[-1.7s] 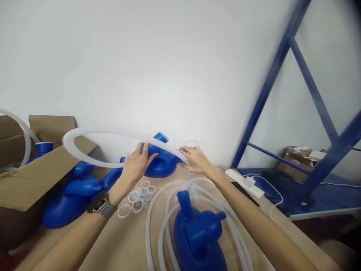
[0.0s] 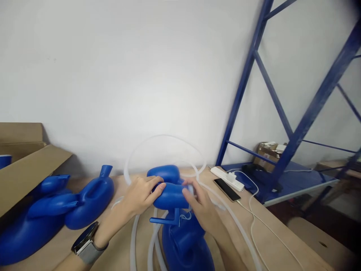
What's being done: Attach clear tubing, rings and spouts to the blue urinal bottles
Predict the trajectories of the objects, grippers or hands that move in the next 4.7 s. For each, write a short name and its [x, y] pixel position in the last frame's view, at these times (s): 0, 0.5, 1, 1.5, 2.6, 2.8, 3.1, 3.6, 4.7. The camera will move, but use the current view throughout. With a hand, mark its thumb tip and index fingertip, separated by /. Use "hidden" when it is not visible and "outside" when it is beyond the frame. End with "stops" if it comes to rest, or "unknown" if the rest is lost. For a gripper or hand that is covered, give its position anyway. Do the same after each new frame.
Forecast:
blue urinal bottle: [164, 174] [164, 174] [164, 174] [164, 174] [164, 174] [164, 174] [164, 174] [164, 174] [171, 180]
blue spout cup with handle: [170, 196] [177, 196] [172, 186] [143, 179] [172, 204] [172, 205] [176, 202] [209, 180] [204, 224]
clear corrugated tube: [164, 136] [173, 142] [165, 144] [164, 150] [161, 141] [161, 152] [169, 147] [169, 157] [191, 150]
translucent white lid: [190, 193] [195, 191] [203, 185] [169, 199] hidden hidden hidden hidden hidden
left hand: [164, 182]/[164, 185] [177, 208]/[171, 186] [172, 194]/[165, 176] [141, 185]/[139, 173] [158, 223]/[156, 195] [163, 226]/[150, 204] [168, 219]/[154, 206] [159, 200]/[143, 201] [157, 184]/[159, 186]
right hand: [182, 189]/[181, 187] [187, 185]/[190, 183] [211, 182]/[209, 174] [159, 201]/[161, 180] [170, 219]/[174, 193] [171, 221]/[174, 196] [174, 215]/[175, 192] [202, 188]/[212, 175] [208, 228]/[216, 209]

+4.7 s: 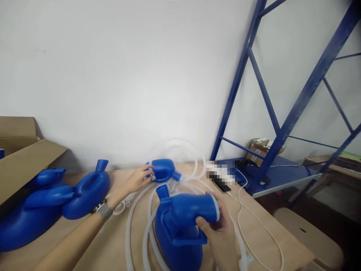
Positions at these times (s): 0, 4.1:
blue spout cup with handle: [193, 209] [126, 244]
left hand: [151, 177]/[154, 178] [128, 259]/[112, 237]
right hand: [196, 212]/[204, 196] [177, 243]/[188, 217]

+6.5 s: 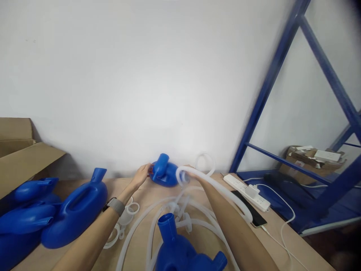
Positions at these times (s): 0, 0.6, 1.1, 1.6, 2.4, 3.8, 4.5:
blue urinal bottle: [166, 175] [164, 180] [163, 180] [164, 180] [164, 180] [157, 179] [157, 179]
clear corrugated tube: [217, 187] [214, 191] [211, 198] [220, 200] [221, 232] [235, 244] [235, 244]
white plastic ring: hidden hidden hidden [180, 170] [178, 170] [147, 203] hidden
left hand: [152, 163]/[156, 167] [164, 179]/[156, 165] [165, 179]/[155, 165] [164, 178]/[154, 165] [163, 178]/[153, 165] [142, 207]/[142, 210] outside
right hand: [176, 168]/[177, 168] [168, 171]/[175, 171] [172, 158]/[174, 165] [188, 161]/[190, 168] [176, 166]/[182, 173] [163, 189]/[160, 192] outside

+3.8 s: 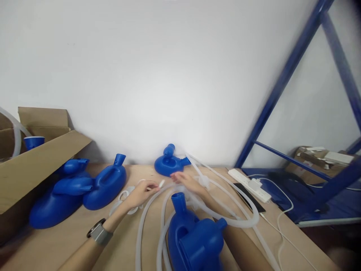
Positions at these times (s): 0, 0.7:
left hand: [158, 185]/[157, 189] [131, 243]/[138, 234]
right hand: [176, 173]/[171, 176] outside/[224, 258]

